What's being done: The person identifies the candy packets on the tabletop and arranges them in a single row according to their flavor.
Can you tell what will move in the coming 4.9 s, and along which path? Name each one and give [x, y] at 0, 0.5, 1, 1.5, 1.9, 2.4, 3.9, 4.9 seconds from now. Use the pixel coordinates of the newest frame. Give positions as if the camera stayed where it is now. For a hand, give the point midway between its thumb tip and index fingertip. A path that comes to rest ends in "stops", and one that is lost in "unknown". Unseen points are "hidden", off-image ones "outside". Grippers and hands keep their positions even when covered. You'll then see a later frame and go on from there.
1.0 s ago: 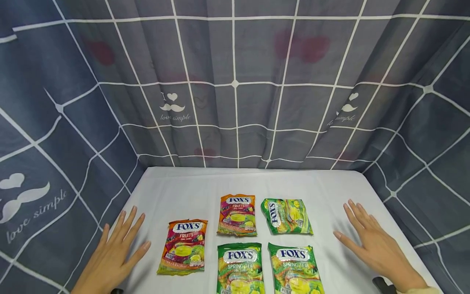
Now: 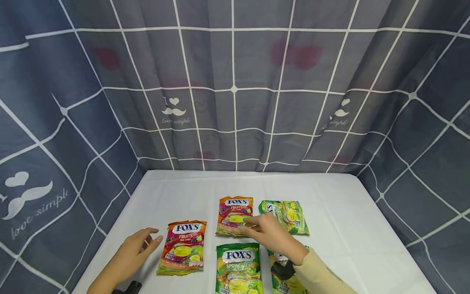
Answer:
red Fox's Fruits candy packet: [183, 247] [183, 247] [183, 248] [183, 247] [183, 247] [179, 233] [162, 202] [161, 206]
left hand: [157, 237] [158, 245] [165, 251] [167, 249] [166, 248] [162, 234] [145, 203] [143, 207]
right hand: [238, 228] [205, 240] [197, 253] [195, 252] [194, 251] [190, 239] [173, 206] [172, 211]

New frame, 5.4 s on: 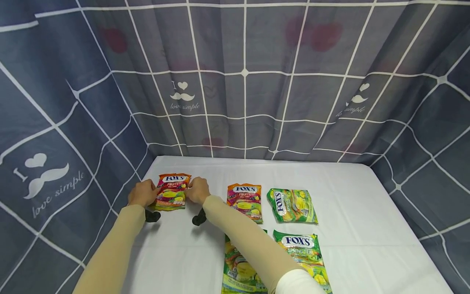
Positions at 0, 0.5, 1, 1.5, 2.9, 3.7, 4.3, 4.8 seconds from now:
orange-red Fox's Fruits candy packet: [245, 203] [245, 203] [245, 203] [245, 203] [243, 202] [229, 194] [216, 188] [210, 189]
left hand: [152, 193] [165, 183] [192, 181] [217, 194] [228, 203] [214, 194] [199, 189] [194, 189]
right hand: [184, 192] [192, 183] [233, 185] [256, 198] [256, 205] [241, 195] [226, 189] [220, 190]

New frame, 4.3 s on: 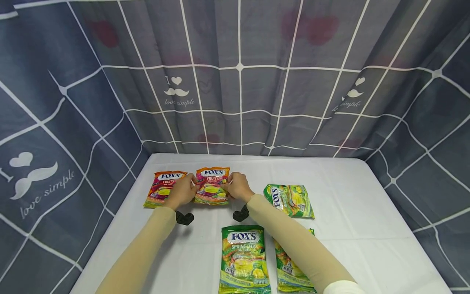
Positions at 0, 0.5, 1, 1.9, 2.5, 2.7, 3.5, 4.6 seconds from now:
left hand: [195, 187] [189, 187] [189, 188] [189, 190] [189, 188] [196, 186] [246, 194] [271, 202]
right hand: [222, 186] [216, 187] [216, 188] [216, 188] [219, 188] [223, 186] [274, 181] [303, 198]

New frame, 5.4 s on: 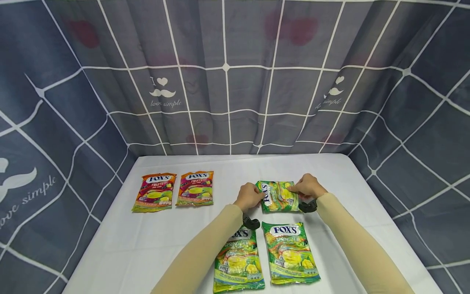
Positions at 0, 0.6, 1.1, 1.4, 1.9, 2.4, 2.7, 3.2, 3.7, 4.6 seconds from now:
green Fox's Spring Tea candy packet: [278, 196] [264, 191] [246, 183] [242, 179] [239, 180] [239, 182] stops
left hand: [262, 198] [247, 188] [233, 172] [232, 166] [231, 167] [234, 170] [233, 171] [233, 171] [230, 168] [226, 187]
right hand: [291, 194] [279, 192] [259, 190] [252, 189] [240, 194] [240, 198] [240, 198] [240, 199] [238, 203] [248, 215]

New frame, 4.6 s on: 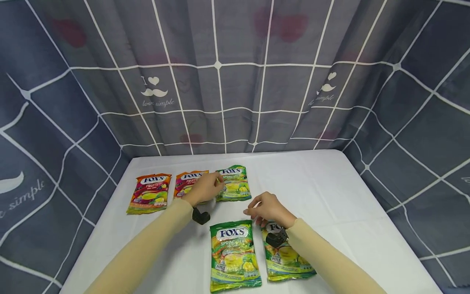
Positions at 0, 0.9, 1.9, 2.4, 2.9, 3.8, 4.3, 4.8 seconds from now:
green Fox's Spring Tea candy packet: [234, 255] [234, 255] [234, 255] [235, 254] [243, 238] [265, 189] [271, 182] [271, 183]
left hand: [221, 186] [202, 247] [212, 257] [214, 257] [223, 240] [246, 194] [256, 185] [255, 183]
right hand: [243, 214] [249, 251] [249, 254] [249, 255] [259, 238] [278, 190] [285, 183] [284, 183]

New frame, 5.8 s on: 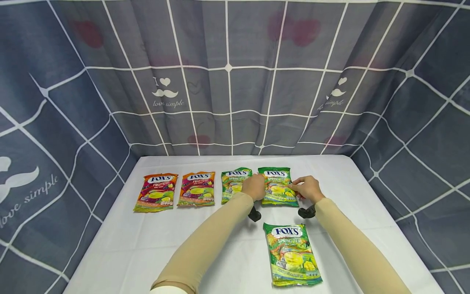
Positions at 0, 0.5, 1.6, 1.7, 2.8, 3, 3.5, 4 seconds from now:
left hand: [262, 192] [258, 183] [262, 229] [262, 232] [272, 258] stops
right hand: [290, 187] [294, 188] [302, 224] [303, 227] [307, 253] stops

